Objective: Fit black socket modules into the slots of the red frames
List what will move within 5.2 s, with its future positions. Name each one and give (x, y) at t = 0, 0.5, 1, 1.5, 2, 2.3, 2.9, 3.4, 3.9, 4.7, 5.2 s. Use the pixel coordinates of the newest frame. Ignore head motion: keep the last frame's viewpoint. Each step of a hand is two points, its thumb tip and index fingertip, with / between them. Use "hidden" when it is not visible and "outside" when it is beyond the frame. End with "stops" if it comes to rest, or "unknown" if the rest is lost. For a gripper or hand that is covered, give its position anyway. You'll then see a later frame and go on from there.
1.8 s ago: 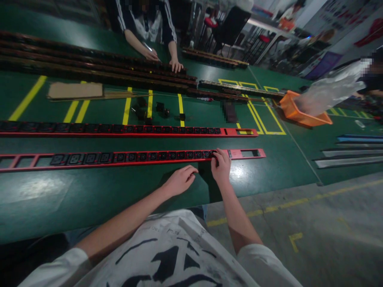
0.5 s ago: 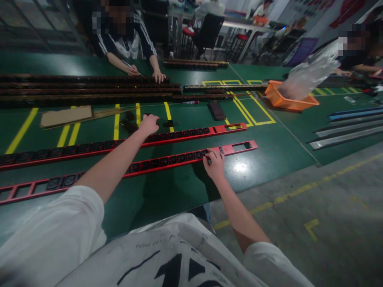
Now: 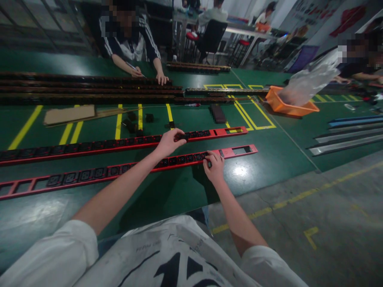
black socket module: (180, 136) (196, 169) (204, 165) (212, 155) (211, 154) (210, 154) (207, 153) (207, 154) (205, 155) (204, 156) (248, 138)
left hand: (185, 141)/(184, 135) (196, 166)/(200, 165) (198, 178)/(201, 173) (198, 182)/(202, 180) (198, 183)/(202, 181) (198, 183)/(203, 181) (198, 183)/(203, 181) (198, 183)/(203, 181) (198, 183)/(203, 181) (171, 177)/(177, 175) (100, 176)/(97, 165)
right hand: (206, 160)/(205, 159) (202, 176)/(201, 164) (209, 169)/(209, 160) (216, 158)/(215, 152) (217, 158)/(213, 153) (216, 158)/(211, 152) (216, 157)/(211, 152) (216, 158)/(211, 153) stops

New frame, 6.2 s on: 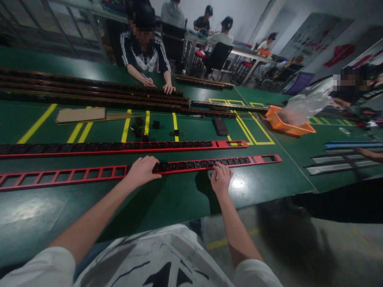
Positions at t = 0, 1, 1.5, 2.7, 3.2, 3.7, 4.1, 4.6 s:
long red slotted frame: (120, 171) (156, 161) stops
black socket module: hidden (145, 138) (145, 138) (151, 172) (151, 170) (149, 174) (147, 167) (154, 161)
left hand: (160, 175)/(158, 166) (149, 166)/(148, 157) (149, 138)/(151, 137) (149, 175)/(150, 165) (147, 174)/(150, 168) (151, 177)/(151, 168) (149, 169)/(150, 160) (154, 162)/(158, 155)
right hand: (215, 170)/(213, 168) (214, 169)/(211, 169) (215, 169)/(212, 168) (152, 179)/(153, 171) (155, 176)/(156, 170) (157, 177)/(154, 175) (157, 175)/(153, 170) (157, 176)/(153, 172)

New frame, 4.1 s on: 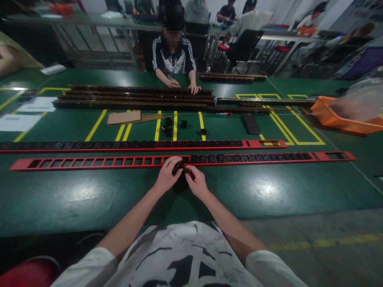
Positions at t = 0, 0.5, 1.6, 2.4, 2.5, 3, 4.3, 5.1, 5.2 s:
black socket module: (179, 166) (184, 160) stops
black socket module: (168, 132) (168, 132) (168, 132) (168, 132) (168, 132) (168, 132) (176, 138) (180, 135) (180, 135)
left hand: (180, 168)/(182, 159) (184, 161)/(187, 155) (184, 162)/(189, 156) (183, 165)/(188, 157) (183, 164)/(188, 157) (184, 162)/(188, 157) (172, 139)/(176, 137) (181, 137)/(181, 132) (181, 138)/(181, 132)

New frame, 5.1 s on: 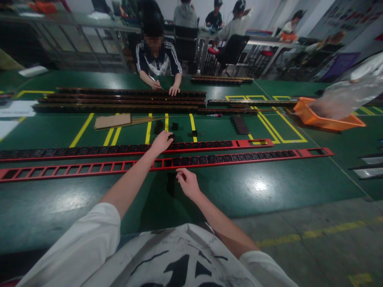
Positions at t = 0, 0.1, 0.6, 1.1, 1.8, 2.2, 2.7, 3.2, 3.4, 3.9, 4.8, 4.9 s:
black socket module: (171, 137) (171, 137) (162, 147) (166, 160) stops
left hand: (173, 139)/(173, 134) (173, 139)/(173, 134) (161, 150)/(164, 141) (164, 164)/(168, 155) (165, 166)/(170, 156) (166, 166)/(170, 157) (167, 165)/(170, 157) (166, 166)/(170, 159) (166, 166)/(170, 158) (166, 166)/(170, 157) (167, 165)/(169, 155) (167, 163)/(169, 152)

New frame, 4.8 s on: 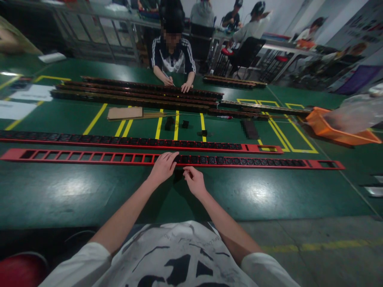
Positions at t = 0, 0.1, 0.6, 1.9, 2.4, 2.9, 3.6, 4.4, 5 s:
black socket module: (168, 126) (168, 126) (167, 127) (161, 148) (164, 152) (165, 153) (166, 155) (168, 158) (168, 159)
left hand: (175, 162)/(178, 153) (176, 160)/(178, 150) (170, 127)/(165, 121) (163, 151)/(161, 142) (167, 155)/(165, 145) (168, 155)/(165, 145) (167, 156)/(167, 145) (166, 163)/(172, 153) (170, 163)/(172, 154)

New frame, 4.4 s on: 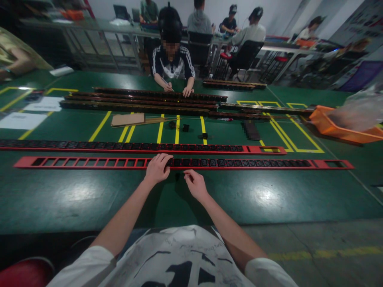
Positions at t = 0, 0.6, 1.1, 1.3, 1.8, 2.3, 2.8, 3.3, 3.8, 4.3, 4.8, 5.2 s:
left hand: (168, 166)/(173, 157) (171, 166)/(173, 157) (170, 164)/(172, 156) (171, 164)/(172, 156) (172, 164)/(172, 156) (172, 164)/(172, 156) (172, 164)/(172, 155) (171, 165)/(171, 158) (171, 164)/(172, 159) (167, 158)/(171, 159) stops

